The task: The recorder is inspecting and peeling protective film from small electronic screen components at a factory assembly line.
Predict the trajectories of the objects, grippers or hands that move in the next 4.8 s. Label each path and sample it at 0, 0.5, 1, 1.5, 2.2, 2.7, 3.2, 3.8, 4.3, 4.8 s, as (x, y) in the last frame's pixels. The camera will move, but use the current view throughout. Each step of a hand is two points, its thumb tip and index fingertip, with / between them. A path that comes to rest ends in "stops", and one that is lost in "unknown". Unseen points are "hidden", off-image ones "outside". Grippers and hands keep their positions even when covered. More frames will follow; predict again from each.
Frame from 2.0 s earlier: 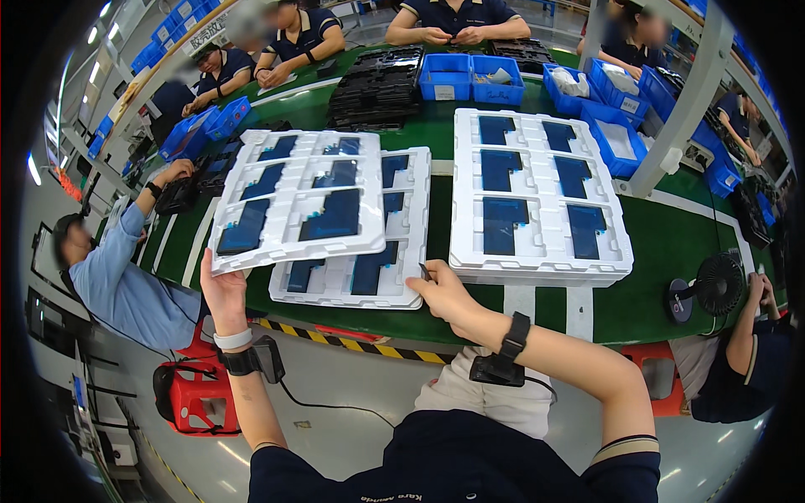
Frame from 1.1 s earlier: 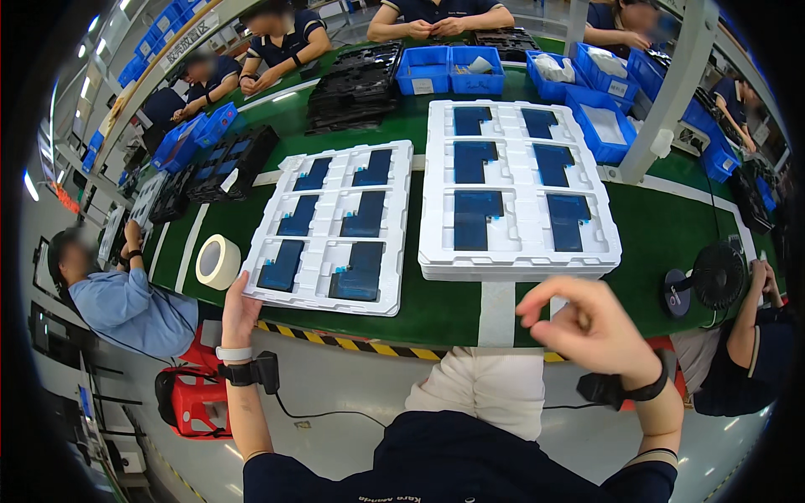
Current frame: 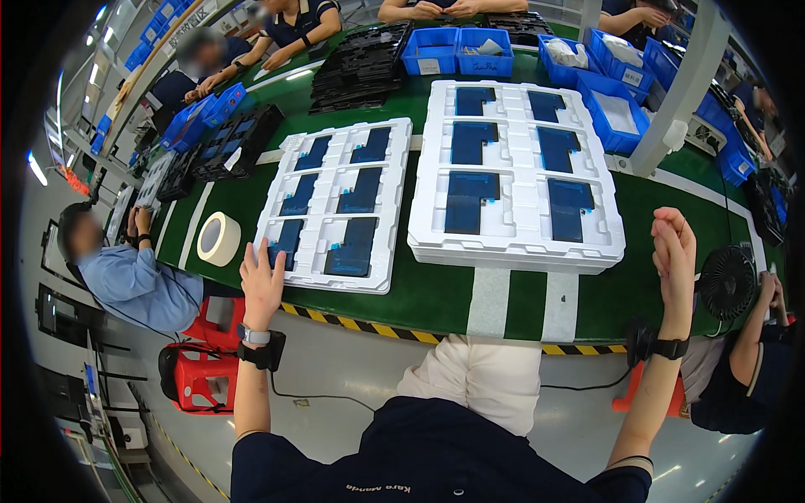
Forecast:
white plastic tray of six screen components: (328, 199) (328, 197) (326, 197) (305, 182) stops
black screen component with blue film: (569, 210) (569, 210) (569, 210) (569, 210) (569, 210) (566, 210) (568, 189) (512, 174) (513, 189) (512, 196)
small dark pick tool: hidden hidden hidden hidden hidden hidden (599, 172) (583, 175) (576, 177) (559, 193)
left hand: (281, 260)/(265, 240) (286, 257)/(267, 234) (385, 272)/(386, 234) (351, 248)/(353, 214) (387, 171)/(393, 153) (484, 162)/(498, 156) (519, 175)/(520, 151) (508, 160)/(514, 162) (527, 182)/(525, 177) (527, 195)/(522, 192)
right hand: (661, 222)/(656, 212) (681, 231)/(673, 219) (679, 234)/(669, 221) (675, 234)/(666, 223) (613, 233)/(614, 224) (591, 210)/(598, 199) (573, 186)/(581, 178) (542, 177)/(541, 172) (539, 184)/(545, 171) (550, 194)/(551, 181)

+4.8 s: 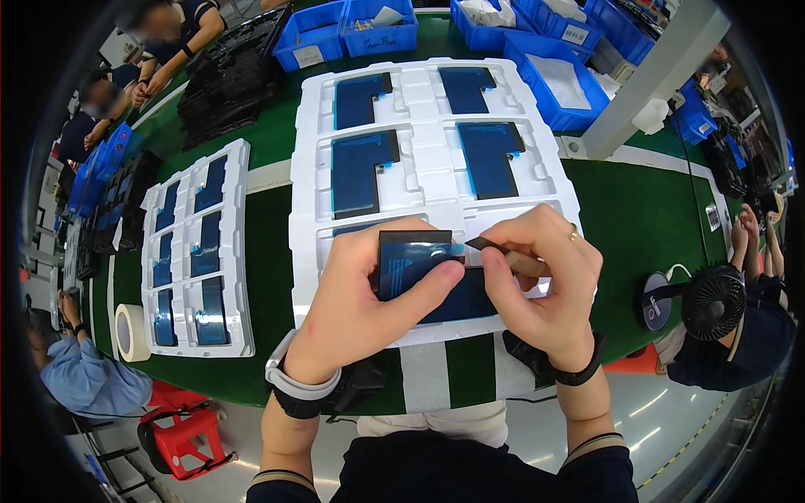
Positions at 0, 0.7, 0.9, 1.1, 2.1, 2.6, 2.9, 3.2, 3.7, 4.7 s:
black screen component with blue film: (430, 274) (426, 283) (426, 284) (425, 284) (425, 281) (426, 278) (426, 276) (426, 277) (435, 281) (439, 297)
small dark pick tool: (506, 254) (504, 274) (503, 276) (505, 278) (501, 275) (503, 272) (503, 271) (503, 271) (504, 261) hidden
left hand: (455, 272)/(446, 260) (450, 279)/(443, 257) (449, 279)/(443, 258) (449, 277)/(444, 258) (446, 274)/(438, 258) (449, 272)/(438, 257) (447, 271)/(436, 258) (448, 270)/(435, 257) (449, 265)/(439, 245) (453, 291)/(447, 274)
right hand: (491, 254)/(491, 239) (483, 270)/(484, 253) (482, 269)/(484, 252) (482, 270)/(484, 253) (476, 269)/(479, 255) (475, 267)/(481, 251) (476, 264)/(479, 251) (476, 267)/(481, 252) (479, 263)/(483, 250) (472, 286)/(480, 279)

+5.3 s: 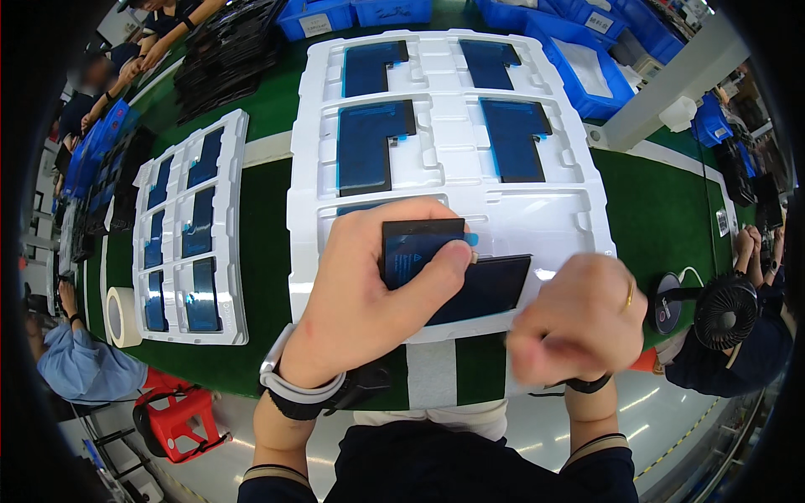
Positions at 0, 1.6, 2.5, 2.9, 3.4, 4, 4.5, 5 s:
black screen component with blue film: (445, 273) (448, 272) (447, 268) (445, 271) (449, 274) (515, 250) (531, 225) (530, 228)
small dark pick tool: hidden (526, 269) (523, 262) (523, 264) hidden hidden hidden (599, 309)
left hand: (464, 252)/(455, 245) (470, 248)/(456, 240) (466, 244)/(451, 249) (465, 244)/(452, 252) (469, 247)/(454, 251) (472, 226)/(468, 213) (464, 208)/(462, 209) (466, 210)/(464, 210)
right hand: (500, 316)/(519, 311) (492, 263)/(506, 257) (485, 253)/(500, 249) (486, 256)/(502, 252) (528, 243)/(531, 241) (562, 288)/(559, 262) (549, 301)/(564, 278) (583, 305)/(590, 283)

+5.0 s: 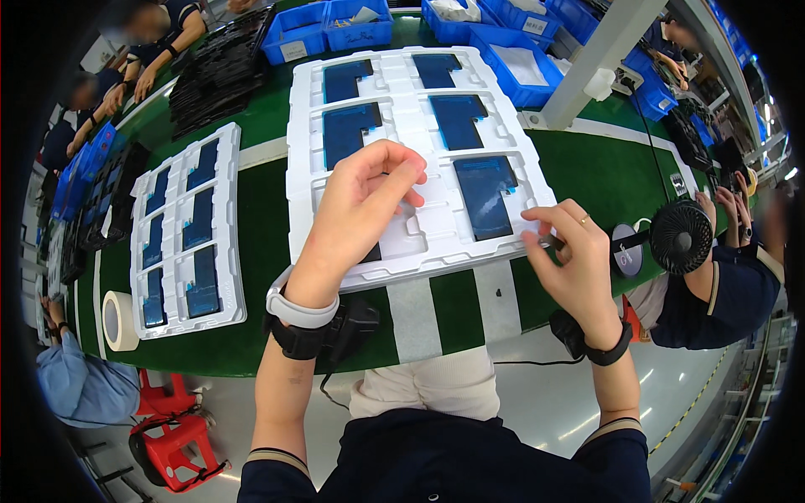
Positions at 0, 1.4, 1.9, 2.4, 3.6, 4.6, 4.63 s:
black screen component with blue film: (458, 121) (458, 121) (457, 119) (432, 125) (414, 181) (407, 179) (406, 179)
small dark pick tool: (548, 240) (524, 131) (499, 129) (508, 133) (500, 188) (481, 192) (481, 192)
left hand: (421, 161)/(421, 170) (423, 170)/(423, 177) (425, 172)/(425, 177) (392, 138)/(372, 124) (430, 189)/(422, 184) unknown
right hand: (534, 240)/(534, 219) (506, 145)/(511, 132) (476, 145)/(482, 141) (470, 154)/(479, 133) (467, 182)/(470, 166) (454, 191)/(460, 173) (454, 191)/(461, 173)

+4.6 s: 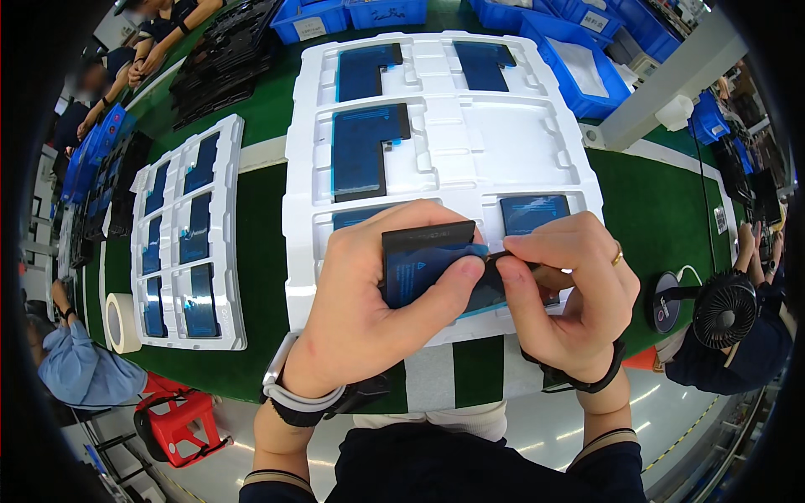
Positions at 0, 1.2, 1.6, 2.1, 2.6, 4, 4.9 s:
black screen component with blue film: (439, 269) (438, 272) (438, 270) (444, 273) (449, 287) (437, 276) (443, 284)
small dark pick tool: (537, 272) (536, 275) (533, 271) (533, 267) (521, 276) (528, 269) (515, 275)
right hand: (501, 258)/(515, 243) (502, 260)/(515, 252) (499, 257)/(511, 248) (495, 262)/(507, 251) (491, 268)/(508, 260) (503, 255)/(506, 247) (486, 268)/(500, 261)

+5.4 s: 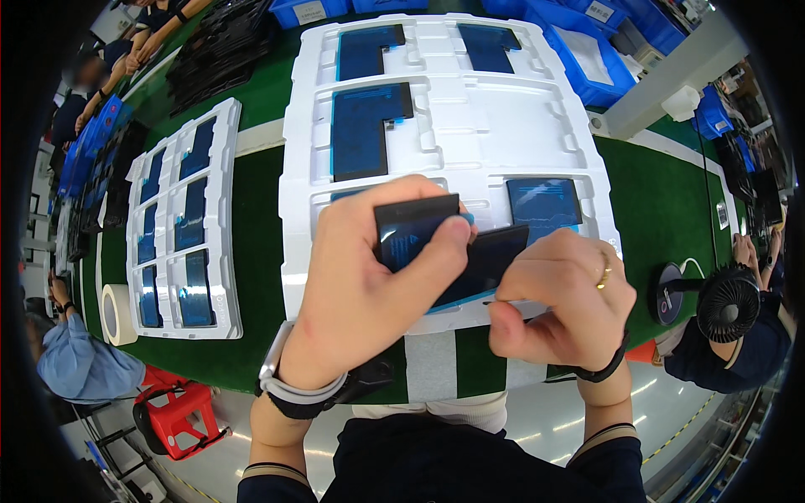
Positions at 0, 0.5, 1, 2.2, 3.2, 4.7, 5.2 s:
left hand: (468, 230)/(460, 231) (468, 233)/(463, 228) (474, 234)/(463, 224) (466, 231)/(457, 230) (461, 230)/(448, 239) (460, 231)/(442, 207) (461, 243)/(440, 199)
right hand: (494, 271)/(510, 268) (506, 235)/(516, 230) (495, 237)/(512, 231) (504, 241)/(514, 237) (491, 235)/(500, 230) (502, 227)/(502, 227) (501, 224)/(502, 224)

